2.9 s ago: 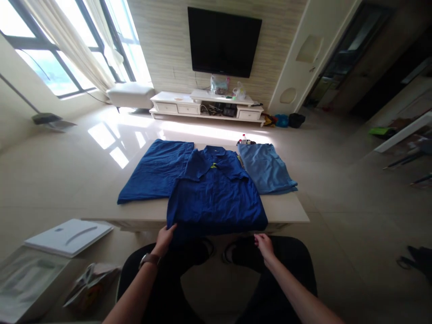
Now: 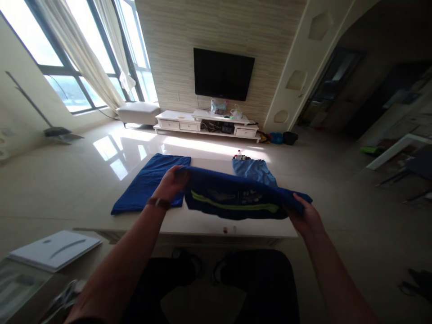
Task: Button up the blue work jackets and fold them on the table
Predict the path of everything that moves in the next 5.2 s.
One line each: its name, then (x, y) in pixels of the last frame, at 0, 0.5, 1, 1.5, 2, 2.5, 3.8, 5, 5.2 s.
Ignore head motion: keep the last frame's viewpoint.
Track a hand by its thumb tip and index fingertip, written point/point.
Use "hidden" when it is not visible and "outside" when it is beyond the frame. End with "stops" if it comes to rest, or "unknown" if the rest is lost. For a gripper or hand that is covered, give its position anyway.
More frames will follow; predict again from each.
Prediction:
blue work jacket with reflective stripe: (238, 195) (260, 174) (257, 183) stops
blue work jacket with reflective stripe: (150, 182) (150, 182) (150, 182) (150, 190) (171, 216) (171, 204) (144, 187) (212, 217) (210, 215)
left hand: (178, 176)/(176, 174) (203, 174)/(204, 173) (170, 211)/(170, 203) (175, 212)/(176, 215) (189, 238)/(189, 222) (176, 228)/(177, 217) (125, 186)/(123, 187) (146, 195)/(143, 189) (166, 205)/(168, 201)
right hand: (292, 195)/(294, 193) (257, 190)/(259, 190) (240, 223)/(243, 224) (228, 237)/(230, 239) unknown

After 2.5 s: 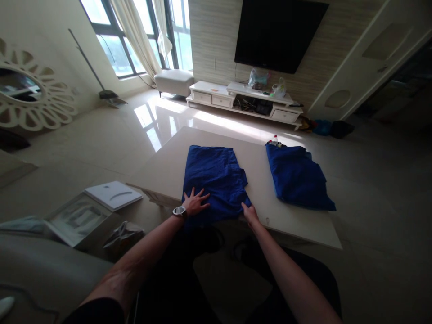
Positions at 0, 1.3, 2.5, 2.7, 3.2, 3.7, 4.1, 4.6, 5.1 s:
blue work jacket with reflective stripe: (214, 183) (187, 159) (259, 207) (259, 206) (294, 246) outside hidden outside outside
left hand: (210, 205)/(210, 194) (168, 155)/(166, 155) (183, 166)/(180, 160) (202, 180)/(204, 177) (265, 260)/(264, 251) (214, 220)/(218, 218) (211, 198)/(215, 196) outside/(268, 286) (289, 304)/(286, 280)
right hand: (240, 201)/(241, 198) (235, 212)/(239, 207) (292, 217)/(301, 214) (291, 210)/(298, 211) (308, 230)/(281, 223) (358, 275)/(344, 261) (364, 268)/(346, 261) (355, 238)/(348, 234) (405, 262)/(395, 255)

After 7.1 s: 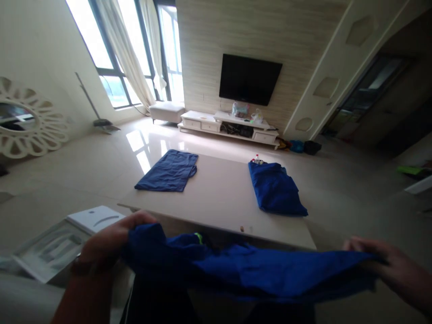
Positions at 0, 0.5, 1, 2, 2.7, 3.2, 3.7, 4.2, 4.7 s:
blue work jacket with reflective stripe: (243, 268) (228, 194) (220, 153) (223, 197) (225, 194) (226, 195) (225, 196) (227, 194) (225, 188)

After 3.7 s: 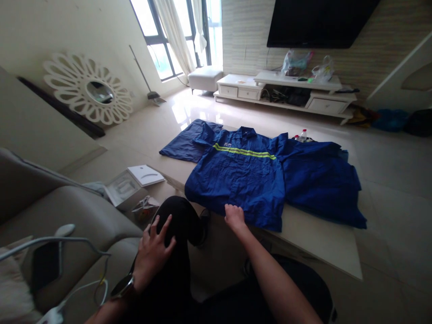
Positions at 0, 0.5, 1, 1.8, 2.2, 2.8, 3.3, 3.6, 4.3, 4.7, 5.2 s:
blue work jacket with reflective stripe: (240, 176) (239, 175) (238, 168) (233, 163) stops
left hand: (172, 234)/(170, 216) (209, 224)/(210, 219) (242, 177)/(238, 181) (241, 178)/(236, 182) (240, 178)/(235, 180) (242, 178)/(239, 184) (239, 182)/(238, 184) (238, 178)/(238, 181) (235, 178)/(235, 181) (238, 175)/(236, 179) (237, 178)/(235, 181)
right hand: (229, 214)/(226, 210) (239, 194)/(237, 195) (244, 182)/(243, 183) (241, 174)/(241, 178) stops

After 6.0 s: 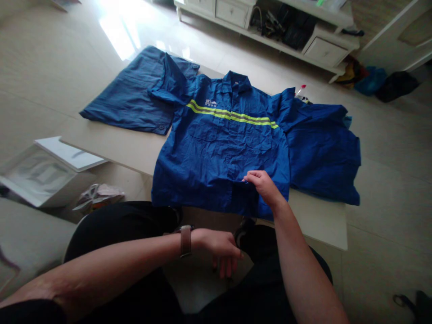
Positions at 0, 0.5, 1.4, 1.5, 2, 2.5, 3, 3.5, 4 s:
left hand: (247, 260)/(234, 271) (229, 186)/(233, 184) (231, 183)/(226, 176) (231, 178)/(228, 175) (227, 172)/(230, 174) (229, 176)/(231, 179) (235, 173)/(231, 173) (230, 171)/(231, 174) (222, 179)/(224, 182)
right hand: (243, 175)/(252, 183) (226, 184)/(233, 181) (238, 176)/(234, 172) (241, 174)/(237, 169) (243, 166)/(244, 162) (242, 167)/(238, 164) (236, 172)/(235, 167) (238, 170)/(238, 167) (248, 165)/(244, 165)

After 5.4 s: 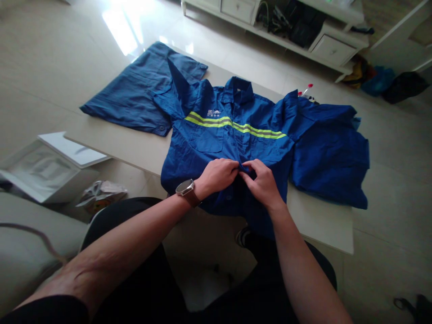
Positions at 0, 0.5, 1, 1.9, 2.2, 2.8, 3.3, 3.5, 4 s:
blue work jacket with reflective stripe: (231, 151) (231, 152) (232, 151) (230, 151) (231, 152) (233, 154) (231, 163) stops
left hand: (235, 170)/(235, 175) (237, 172)/(237, 176) (235, 169)/(238, 165) (234, 167)/(238, 166) (234, 168)/(239, 167) (236, 178)/(242, 180) (238, 176)/(229, 178) (235, 171)/(230, 171) (231, 169)/(234, 170)
right hand: (242, 173)/(240, 168) (246, 167)/(244, 168) (247, 169)/(242, 169) (244, 170)/(240, 168) (245, 170)/(240, 170) (254, 164)/(255, 166) (271, 178)/(275, 179) (268, 169)/(275, 179) (237, 176)/(241, 163)

